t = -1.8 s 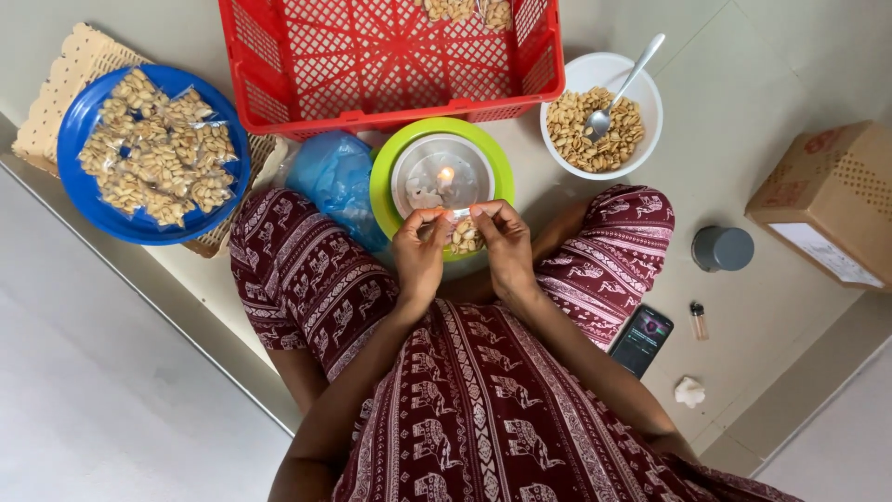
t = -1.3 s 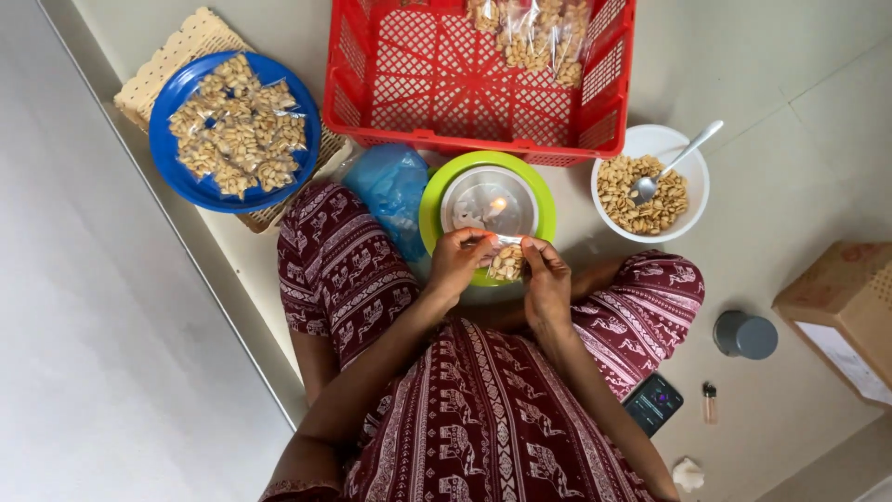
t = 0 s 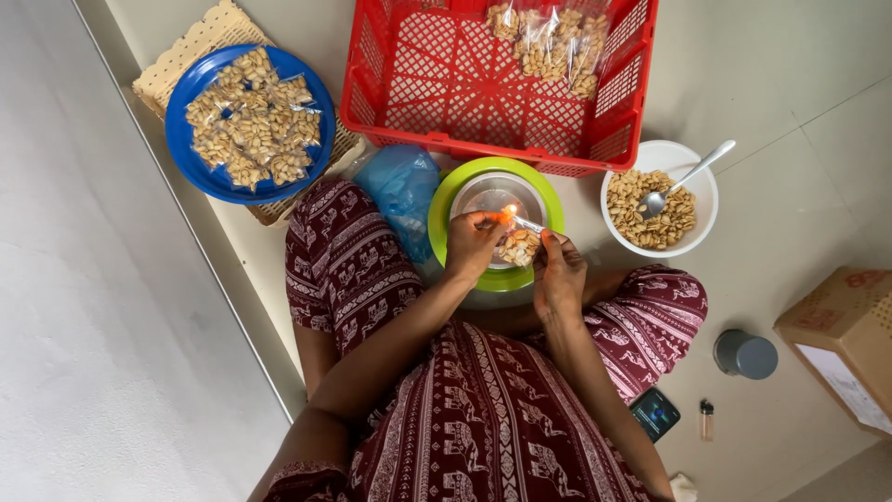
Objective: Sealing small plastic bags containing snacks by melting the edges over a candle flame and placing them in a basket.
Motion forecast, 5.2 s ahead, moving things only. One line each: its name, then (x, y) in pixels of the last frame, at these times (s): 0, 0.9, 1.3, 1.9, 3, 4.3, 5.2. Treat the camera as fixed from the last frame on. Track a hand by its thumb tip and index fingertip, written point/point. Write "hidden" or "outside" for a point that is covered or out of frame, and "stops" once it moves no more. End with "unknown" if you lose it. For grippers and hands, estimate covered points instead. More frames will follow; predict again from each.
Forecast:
small clear bag of peanuts: (519, 245) (507, 235) (502, 233) (494, 233) (504, 261) stops
left hand: (509, 223)/(510, 220) (495, 213)/(495, 212) (490, 210)/(489, 210) (481, 209)/(480, 209) (495, 239)/(496, 236) (512, 260)/(504, 256) (507, 261)/(502, 256)
right hand: (543, 230)/(539, 236) (529, 222)/(526, 227) (523, 220)/(520, 226) (515, 215)/(513, 222) (526, 237)/(511, 242) (503, 268)/(506, 260) (503, 268)/(503, 271)

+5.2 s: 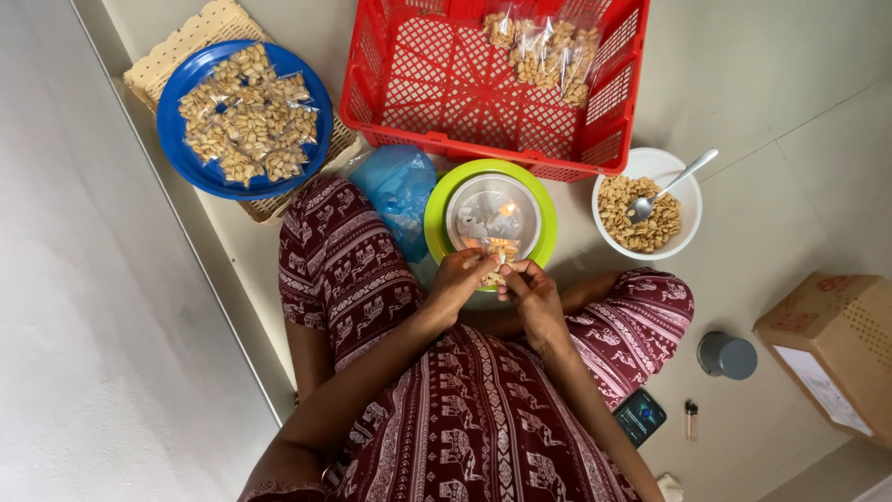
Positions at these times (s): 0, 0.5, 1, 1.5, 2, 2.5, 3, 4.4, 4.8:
small clear bag of peanuts: (498, 257) (494, 257) (495, 268) (496, 274) (493, 287) (491, 289) (501, 273) (320, 183) (289, 157)
left hand: (505, 259)/(499, 255) (504, 258)/(494, 261) (484, 263)/(478, 252) (493, 266)/(490, 265) (498, 269)/(501, 274) (498, 269)/(511, 275) (493, 272)/(492, 275) (301, 173)/(309, 192) (291, 168)/(290, 169)
right hand: (501, 265)/(501, 269) (500, 265)/(500, 275) (506, 277)/(501, 268) (513, 266)/(508, 293) (510, 269)/(491, 291) (506, 272)/(490, 292) (519, 266)/(505, 290) (497, 267)/(483, 285) (498, 272)/(484, 287)

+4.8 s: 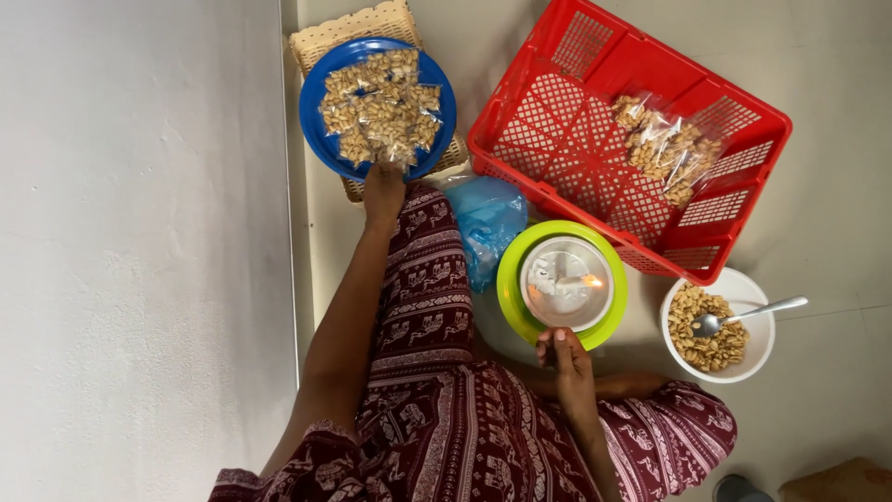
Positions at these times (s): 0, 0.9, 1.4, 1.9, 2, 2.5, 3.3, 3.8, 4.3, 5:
small clear bag of peanuts: (682, 190) (682, 190) (675, 191) (664, 210) (663, 208) (674, 192) (567, 328) (568, 337) (573, 351) (567, 348)
left hand: (396, 164)/(393, 164) (436, 200)/(430, 196) (436, 202)/(432, 196) (439, 199)/(432, 194) (440, 200)/(432, 194) (440, 201)/(437, 195) (570, 335)/(572, 319) (571, 355)/(582, 333) (579, 343)/(586, 324) (578, 323)/(581, 316)
right hand: (559, 333)/(538, 342) (688, 234)/(675, 234) (683, 193)/(707, 185) (678, 195)/(684, 192) (669, 196)/(684, 185) (681, 195)/(691, 173) (585, 344)/(622, 319) (579, 345)/(584, 342) (596, 341)/(598, 343) (599, 334)/(601, 332)

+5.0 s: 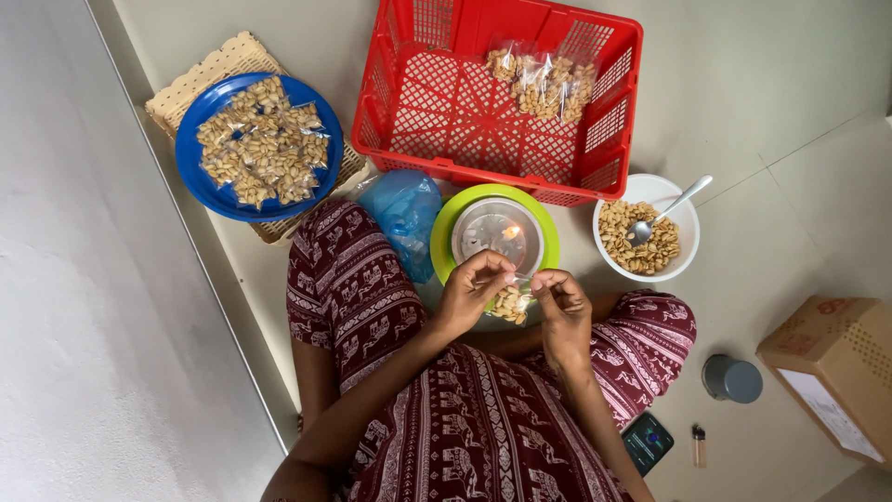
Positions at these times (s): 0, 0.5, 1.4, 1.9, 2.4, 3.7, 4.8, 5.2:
small clear bag of peanuts: (510, 301) (509, 301) (516, 295) (519, 293) (513, 290) (520, 268) (506, 259) (499, 258)
left hand: (514, 275)/(515, 267) (504, 276)/(507, 270) (521, 280)/(521, 271) (516, 271)/(516, 269) (503, 268)/(507, 264) (509, 244)/(508, 243) (498, 234)/(496, 232) (490, 235)/(490, 231)
right hand: (532, 277)/(534, 275) (531, 286)/(530, 284) (524, 277)/(524, 278) (536, 271)/(532, 274) (533, 270)/(528, 266) (547, 259)/(544, 260) (532, 245)/(529, 248) (527, 243)/(523, 246)

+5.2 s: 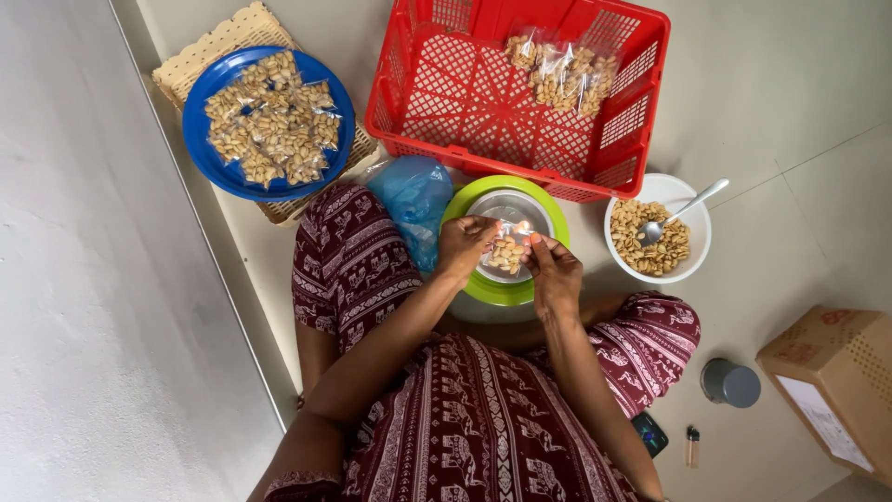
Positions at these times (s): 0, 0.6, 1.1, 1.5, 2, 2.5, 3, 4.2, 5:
small clear bag of peanuts: (506, 250) (501, 249) (500, 259) (507, 269) (515, 273) (512, 274) (519, 278) (509, 271) (450, 237)
left hand: (498, 226)/(499, 221) (493, 224)/(491, 223) (492, 235)/(490, 235) (503, 248)/(504, 242) (500, 250)/(501, 247) (512, 276)/(502, 267) (519, 286)/(511, 278) (522, 268)/(509, 274) (465, 229)/(450, 243)
right hand: (535, 236)/(531, 239) (528, 231)/(524, 236) (524, 237)/(518, 238) (521, 246)/(517, 247) (567, 250)/(525, 254) (505, 281)/(502, 278) (517, 278)/(510, 285) (502, 285)/(500, 289) (505, 294)/(495, 283)

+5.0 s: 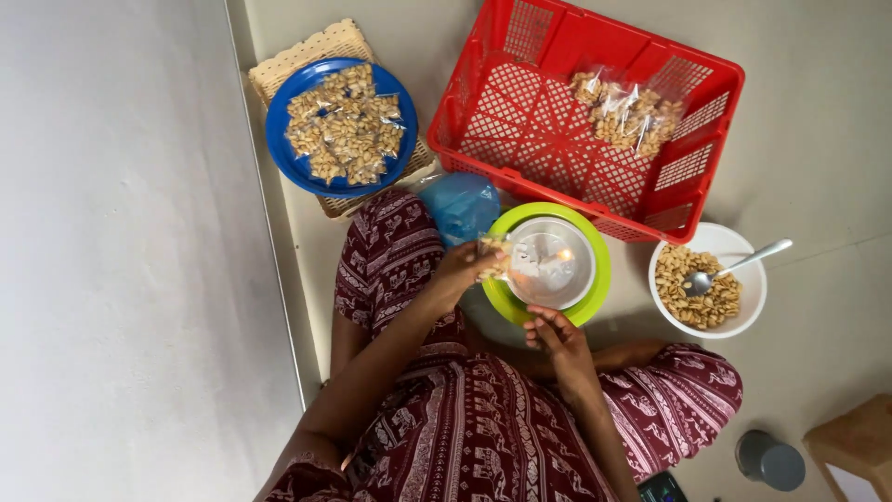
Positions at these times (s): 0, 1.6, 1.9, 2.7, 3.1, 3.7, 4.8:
small clear bag of peanuts: (652, 141) (652, 141) (652, 141) (648, 130) (646, 155) (626, 270) (567, 321)
left hand: (509, 250)/(492, 262) (413, 194)/(421, 189) (409, 195)/(417, 193) (418, 182)/(414, 193) (418, 185)/(416, 191) (442, 194)/(451, 183) (576, 302)/(578, 290)

